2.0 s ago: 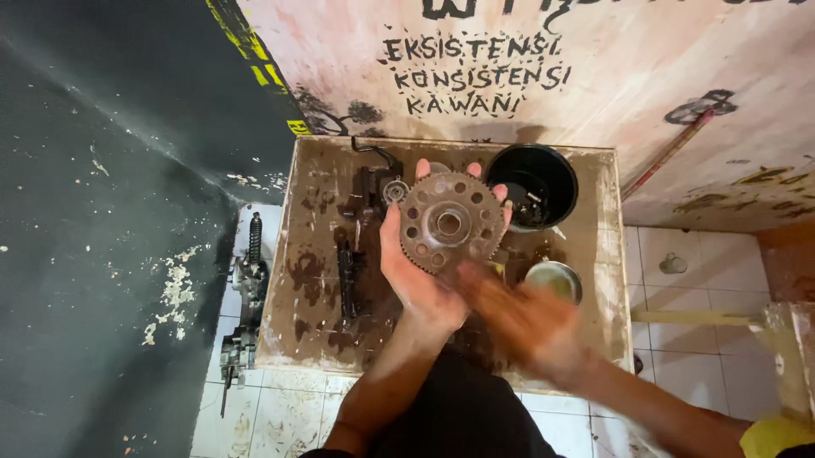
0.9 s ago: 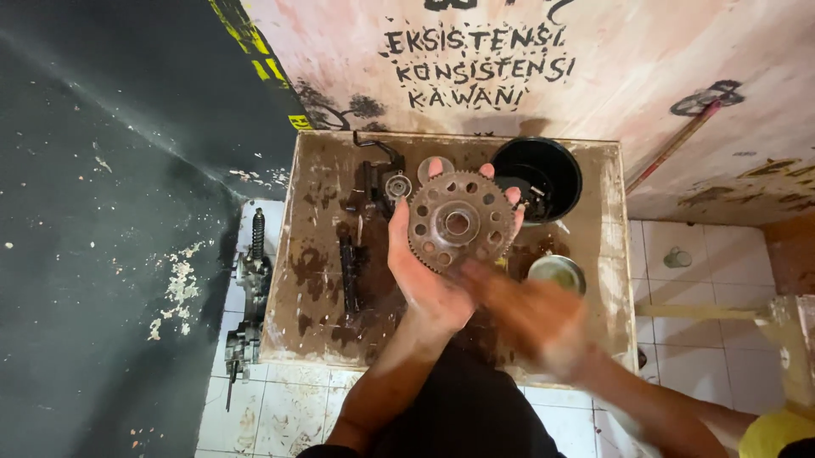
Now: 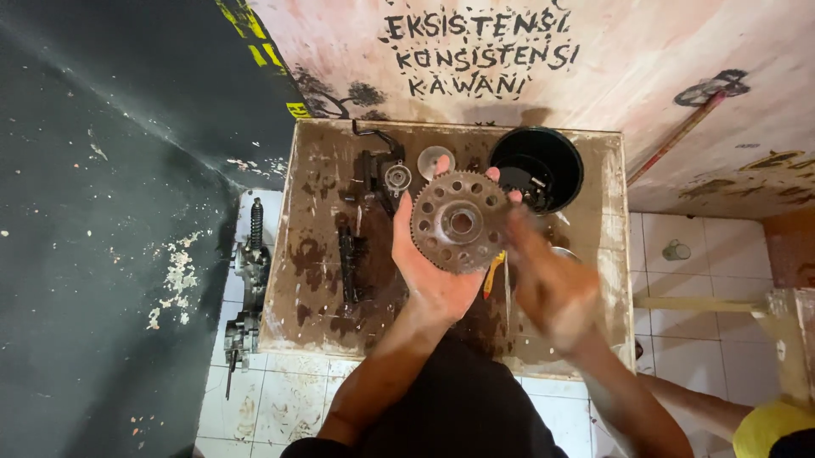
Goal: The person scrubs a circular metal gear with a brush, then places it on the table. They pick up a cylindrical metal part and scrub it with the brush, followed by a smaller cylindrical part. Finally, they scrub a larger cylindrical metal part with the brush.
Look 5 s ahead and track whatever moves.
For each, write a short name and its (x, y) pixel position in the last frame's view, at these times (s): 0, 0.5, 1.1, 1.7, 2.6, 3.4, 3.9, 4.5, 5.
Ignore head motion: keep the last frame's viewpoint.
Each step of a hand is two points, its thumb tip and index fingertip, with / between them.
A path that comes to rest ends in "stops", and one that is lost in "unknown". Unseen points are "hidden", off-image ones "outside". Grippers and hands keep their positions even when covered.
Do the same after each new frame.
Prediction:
round metal gear with holes: (461, 223) (476, 226) (477, 228) (473, 230) (469, 238) (462, 255) (462, 250) (448, 232) (446, 232)
small dark brown scrubbing pad: (514, 224) (485, 209) (446, 250) (479, 212) (482, 215) (448, 256) (454, 256) (466, 261) (475, 256)
left hand: (404, 192)/(452, 157) (428, 198)/(472, 163) (428, 197)/(476, 164) (427, 198)/(470, 163) (424, 208)/(468, 175) (422, 226)/(462, 199) (422, 221)/(462, 193) (403, 206)/(447, 177) (403, 207)/(440, 178)
right hand: (524, 254)/(522, 226) (481, 243)/(488, 204) (461, 280)/(450, 255) (488, 246)/(481, 219) (488, 245)/(478, 223) (458, 284)/(450, 266) (470, 290)/(458, 278) (476, 281)/(472, 268) (490, 273)/(477, 251)

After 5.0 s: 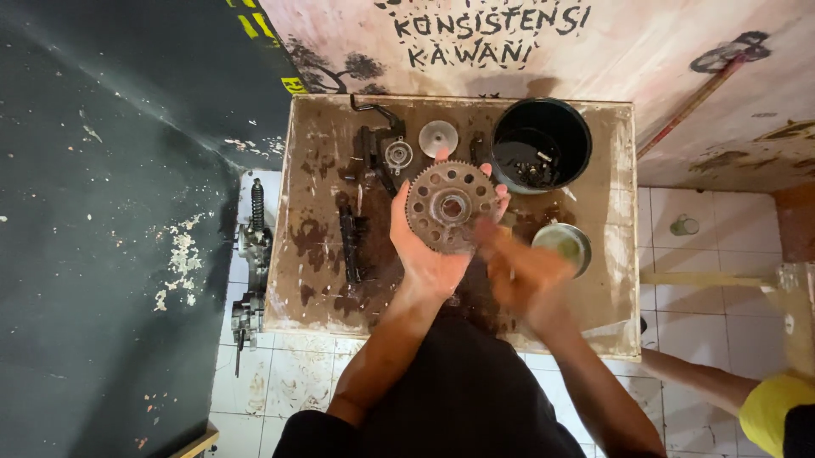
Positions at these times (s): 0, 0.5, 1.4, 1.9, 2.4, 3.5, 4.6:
round metal gear with holes: (452, 207) (452, 203) (469, 208) (467, 201) (469, 201) (473, 201) (475, 208)
small dark brown scrubbing pad: (483, 232) (452, 255) (504, 223) (506, 213) (505, 208) (499, 225) (458, 190)
left hand: (407, 182)/(446, 150) (408, 177)/(451, 145) (419, 182)/(464, 151) (410, 176)/(462, 146) (415, 177)/(463, 146) (419, 175)/(460, 137) (427, 180)/(464, 143)
right hand: (498, 249)/(485, 227) (471, 271)/(465, 264) (515, 244)/(510, 227) (519, 234)/(514, 212) (525, 229)/(522, 226) (511, 252)/(507, 222) (464, 219)/(458, 199)

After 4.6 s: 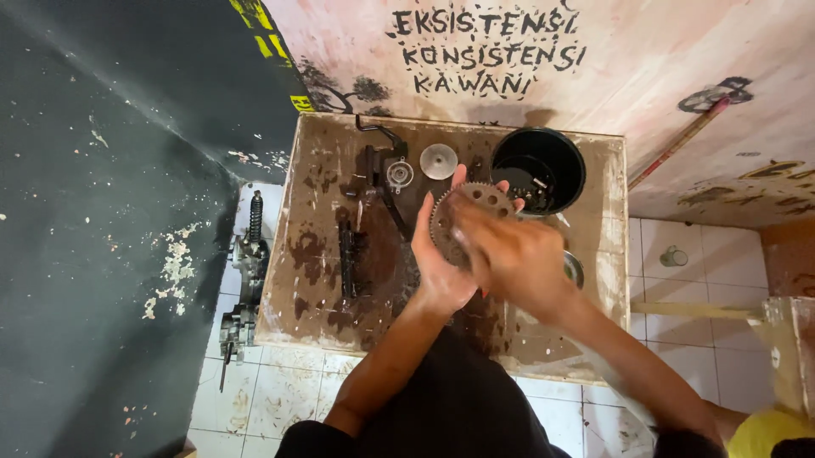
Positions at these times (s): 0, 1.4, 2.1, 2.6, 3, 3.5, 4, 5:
round metal gear with holes: (472, 226) (455, 216) (454, 211) (458, 214) (468, 223) (468, 210) stops
small dark brown scrubbing pad: (457, 207) (462, 245) (455, 240) (470, 237) (497, 228) (508, 170) (447, 239) (466, 256)
left hand: (427, 197)/(464, 164) (406, 193)/(441, 158) (399, 194)/(432, 153) (408, 192)/(445, 163) (410, 192)/(459, 191) (408, 203)/(443, 165) (402, 193)/(441, 154) (408, 194)/(437, 154)
right hand: (462, 235)/(456, 216) (480, 268)/(474, 248) (472, 257)/(469, 246) (479, 262)/(481, 244) (502, 241)/(507, 228) (512, 190)/(515, 165) (471, 265)/(449, 245) (478, 275)/(464, 268)

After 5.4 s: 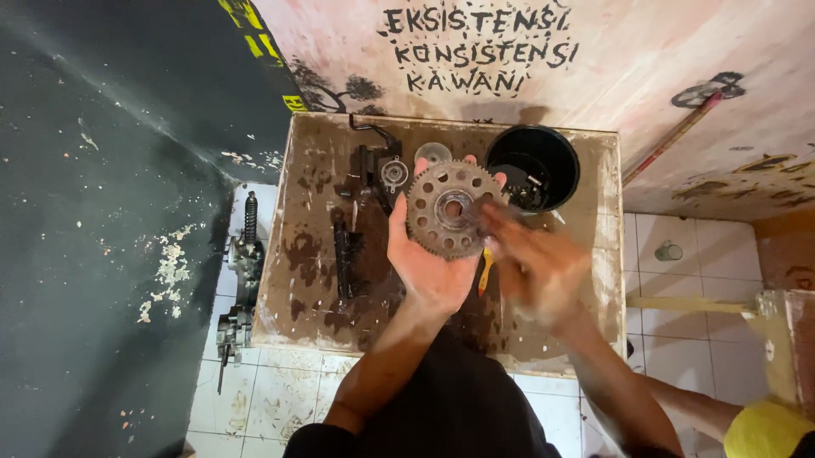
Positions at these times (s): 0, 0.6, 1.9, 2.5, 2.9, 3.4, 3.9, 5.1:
round metal gear with holes: (455, 210) (461, 218) (464, 221) (471, 224) (467, 223) (439, 209) (436, 208) (459, 215)
small dark brown scrubbing pad: (484, 212) (457, 224) (445, 208) (434, 237) (457, 209) (472, 198) (463, 222) (457, 220)
left hand: (400, 195)/(431, 153) (409, 199)/(440, 156) (398, 192)/(443, 153) (419, 187)/(464, 154) (419, 184)/(457, 153) (389, 188)/(408, 145) (371, 193)/(398, 147) (392, 194)/(427, 150)
right hand: (496, 237)/(488, 216) (473, 266)/(459, 250) (468, 246)/(451, 214) (471, 272)/(446, 250) (488, 258)/(460, 219) (496, 230)/(473, 207) (476, 248)/(474, 233) (471, 261)/(466, 238)

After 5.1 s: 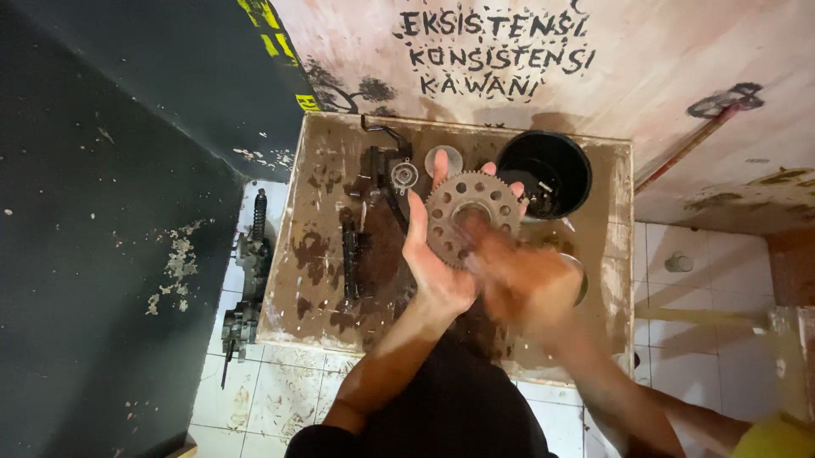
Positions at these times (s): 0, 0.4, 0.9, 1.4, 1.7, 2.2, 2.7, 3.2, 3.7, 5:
small dark brown scrubbing pad: (470, 225) (448, 234) (446, 241) (462, 249) (455, 256) (465, 227) (495, 230) (488, 242) (462, 261) (494, 205)
left hand: (406, 196)/(442, 153) (410, 194)/(452, 153) (413, 193)/(454, 157) (393, 191)/(432, 151) (399, 189)/(436, 150) (411, 187)/(446, 152) (411, 186)/(445, 154) (412, 184)/(449, 152) (412, 185)/(451, 152) (417, 186)/(462, 151)
right hand: (482, 266)/(478, 244) (482, 278)/(461, 246) (471, 277)/(457, 259) (492, 282)/(481, 275) (479, 289)/(467, 266) (481, 263)/(486, 253) (499, 262)/(497, 231) (501, 280)/(489, 254) (473, 290)/(471, 270) (499, 230)/(498, 210)

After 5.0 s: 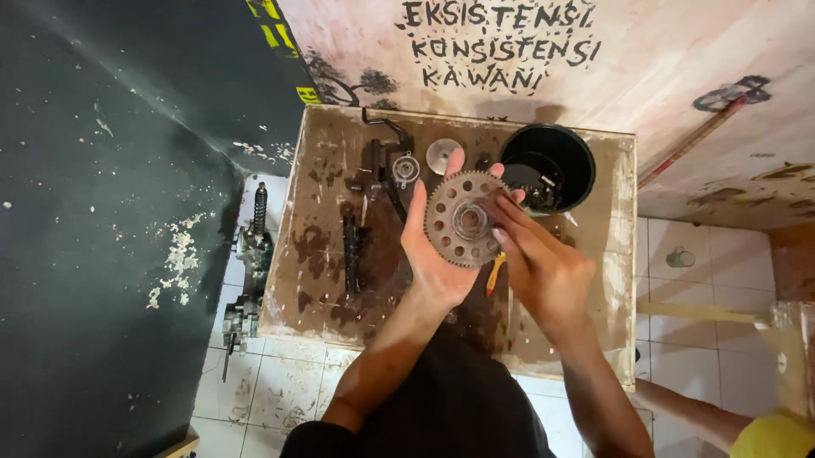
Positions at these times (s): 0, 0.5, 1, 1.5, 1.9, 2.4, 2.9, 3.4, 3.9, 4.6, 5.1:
small dark brown scrubbing pad: (494, 204) (468, 205) (451, 216) (439, 232) (472, 223) (463, 248) (444, 245) (454, 225) (478, 193) (465, 205) (464, 209)
left hand: (416, 184)/(462, 149) (424, 183)/(475, 156) (421, 185)/(482, 162) (424, 183)/(476, 160) (416, 184)/(462, 154) (416, 179)/(444, 147) (416, 182)/(450, 145) (409, 182)/(456, 148) (417, 185)/(463, 151) (416, 186)/(459, 155) (414, 189)/(458, 159)
right hand: (499, 228)/(498, 209) (474, 234)/(469, 202) (470, 241)/(465, 232) (448, 267)/(442, 239) (486, 251)/(476, 222) (493, 280)/(472, 264) (458, 283)/(451, 259) (464, 262)/(468, 227) (482, 217)/(483, 203) (461, 235)/(466, 210) (471, 242)/(473, 214)

